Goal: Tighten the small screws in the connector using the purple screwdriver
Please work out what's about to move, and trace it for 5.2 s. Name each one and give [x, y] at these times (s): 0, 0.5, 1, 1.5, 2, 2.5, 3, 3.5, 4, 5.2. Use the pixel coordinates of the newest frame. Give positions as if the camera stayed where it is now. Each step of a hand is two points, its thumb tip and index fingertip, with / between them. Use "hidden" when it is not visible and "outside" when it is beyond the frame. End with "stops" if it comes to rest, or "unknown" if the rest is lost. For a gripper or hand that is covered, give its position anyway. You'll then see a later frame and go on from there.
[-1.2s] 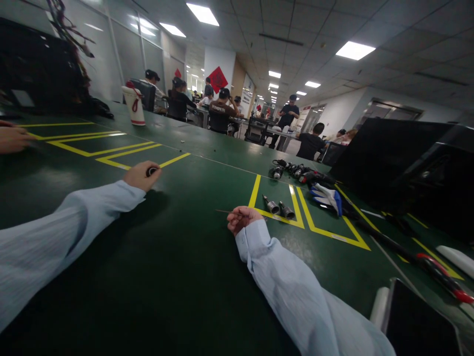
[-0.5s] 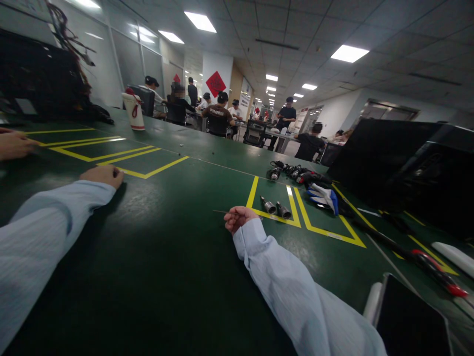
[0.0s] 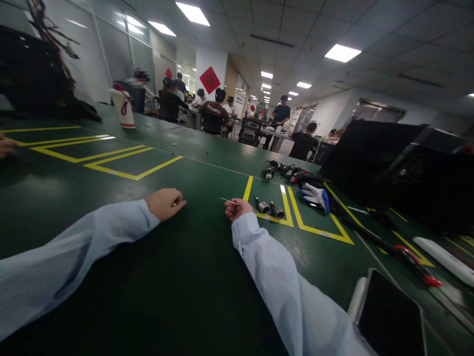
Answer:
purple screwdriver: [233, 203] [226, 197] [231, 201] [227, 212] [236, 226] [234, 229] [235, 233] [237, 232] [242, 228] [240, 230]
round metal connector: [176, 203] [186, 211] [198, 221] [211, 232] [208, 231] [206, 234] [206, 231] [206, 228] [206, 226] [203, 265]
left hand: [185, 203]/[178, 205] [219, 229]/[214, 233] [221, 232]/[219, 229] [218, 237]/[219, 229] [213, 240]/[220, 227] [209, 242]/[213, 232] [213, 246]/[221, 232] [209, 241]/[221, 236] [208, 229]/[216, 223] [207, 277]/[217, 262]
right hand: [232, 199]/[233, 199] [227, 195]/[226, 195] [219, 196]/[218, 198] [217, 207]/[215, 210] [228, 225]/[222, 223] [227, 228]/[219, 225] [227, 231]/[219, 228] [226, 229]/[220, 225] [230, 219]/[226, 221] [227, 225]/[227, 242]

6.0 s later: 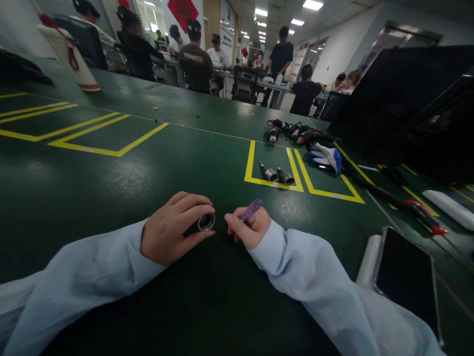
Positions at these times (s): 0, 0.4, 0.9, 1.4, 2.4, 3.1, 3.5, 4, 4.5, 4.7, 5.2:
purple screwdriver: [245, 216] [244, 212] [243, 221] [227, 235] [253, 215] [251, 215] [237, 228] [227, 235] [225, 242] [223, 243] [239, 237]
round metal connector: [204, 221] [197, 205] [201, 205] [198, 208] [200, 211] [203, 209] [204, 206] [197, 212] stops
left hand: [211, 229]/[214, 215] [205, 215]/[207, 198] [203, 213]/[206, 196] [201, 213]/[205, 200] [202, 217]/[207, 205] [205, 217]/[210, 200] [204, 214]/[207, 196] [200, 213]/[202, 205] [200, 212]/[203, 204] [200, 212]/[203, 203] [200, 214]/[203, 207]
right hand: [225, 217]/[229, 236] [228, 209]/[232, 230] [225, 216]/[217, 221] [211, 234]/[200, 230] [244, 196]/[243, 221] [241, 197]/[239, 222] [221, 223]/[221, 235] [207, 233]/[210, 241] [205, 239]/[206, 243] [205, 238]/[206, 242] [219, 225]/[221, 243]

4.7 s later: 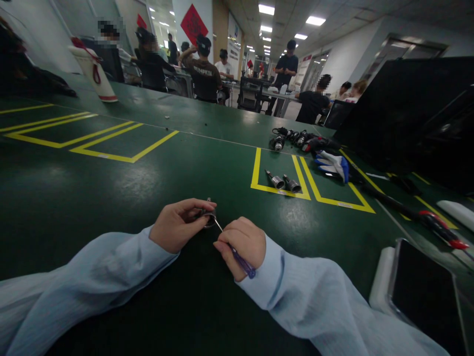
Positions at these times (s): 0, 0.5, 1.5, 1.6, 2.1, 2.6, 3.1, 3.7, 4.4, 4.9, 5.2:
purple screwdriver: [234, 251] [251, 246] [254, 231] [254, 231] [258, 224] [257, 220] [255, 230] [243, 241] [234, 257] stops
left hand: [212, 218]/[214, 209] [212, 220]/[214, 213] [216, 229]/[219, 219] [216, 229]/[219, 219] [215, 225]/[217, 208] [217, 227]/[218, 208] [217, 226]/[218, 208] [215, 226]/[217, 208] [213, 224]/[213, 215] stops
right hand: [217, 245]/[218, 249] [231, 233]/[233, 251] [235, 214]/[239, 244] [236, 214]/[240, 244] [243, 208]/[249, 231] [238, 210]/[241, 236] [231, 216]/[240, 242] [225, 235]/[224, 243] [216, 249]/[213, 252] stops

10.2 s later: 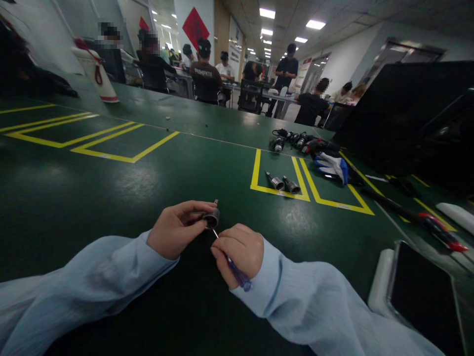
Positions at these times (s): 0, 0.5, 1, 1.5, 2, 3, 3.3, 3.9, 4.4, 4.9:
purple screwdriver: [230, 262] [225, 265] [225, 268] [226, 268] [228, 268] [232, 186] [228, 190] [230, 190] stops
round metal connector: [211, 218] [210, 216] [211, 218] [210, 219] [212, 220] [204, 177] [205, 182] stops
left hand: [214, 223]/[214, 213] [213, 221]/[212, 210] [212, 222]/[212, 216] [211, 221]/[212, 216] [211, 223]/[212, 219] [213, 186]/[212, 173] [215, 189]/[213, 179] stops
right hand: [217, 251]/[212, 253] [211, 247]/[211, 251] [209, 248]/[211, 252] [210, 250]/[210, 254] [212, 254]/[208, 256] [224, 182]/[219, 182] [218, 185]/[212, 186] [217, 187]/[213, 189] [219, 184]/[214, 187] [220, 183]/[214, 185]

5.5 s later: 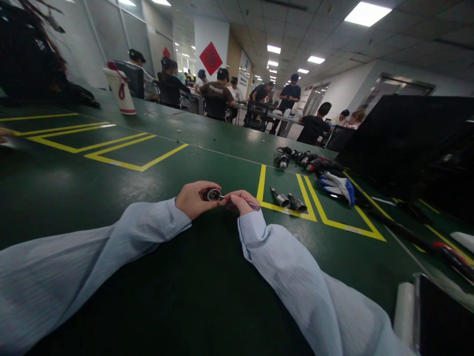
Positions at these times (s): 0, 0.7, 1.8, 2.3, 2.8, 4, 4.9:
left hand: [223, 205]/[220, 191] [222, 204]/[220, 191] [220, 202]/[219, 190] [220, 208]/[222, 197] [221, 209]/[224, 201] [222, 208]/[222, 195] [221, 208]/[220, 195]

